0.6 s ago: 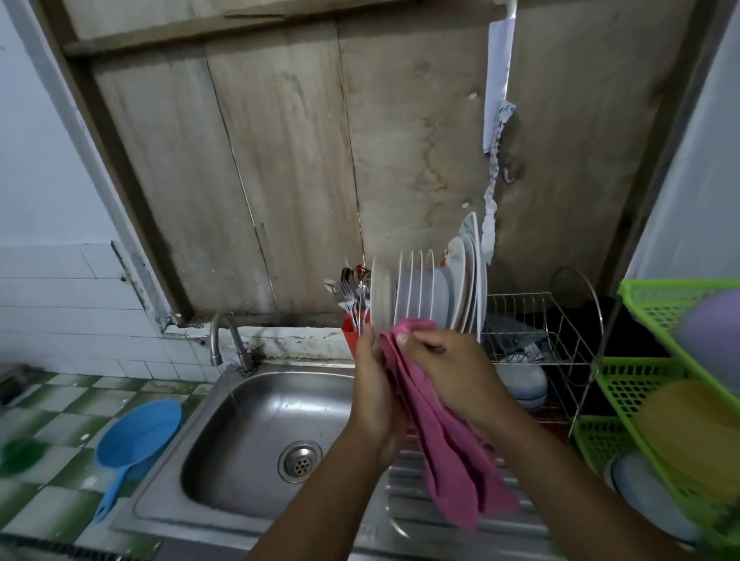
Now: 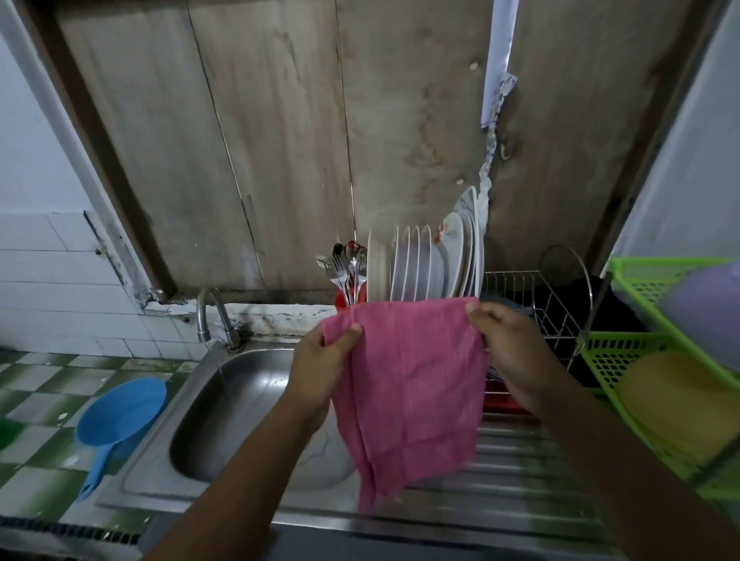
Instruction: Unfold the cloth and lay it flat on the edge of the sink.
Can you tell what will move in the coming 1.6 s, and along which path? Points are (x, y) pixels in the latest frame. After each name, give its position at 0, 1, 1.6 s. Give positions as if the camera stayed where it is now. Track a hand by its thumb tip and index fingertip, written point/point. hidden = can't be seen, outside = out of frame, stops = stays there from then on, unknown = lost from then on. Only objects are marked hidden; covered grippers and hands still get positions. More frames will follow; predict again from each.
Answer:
pink cloth: (410, 393) (407, 491) (432, 471)
left hand: (362, 326)/(364, 321) (406, 481)/(399, 464) (429, 464)/(421, 434)
right hand: (469, 302)/(452, 319) (410, 472)/(419, 465) (437, 458)/(449, 430)

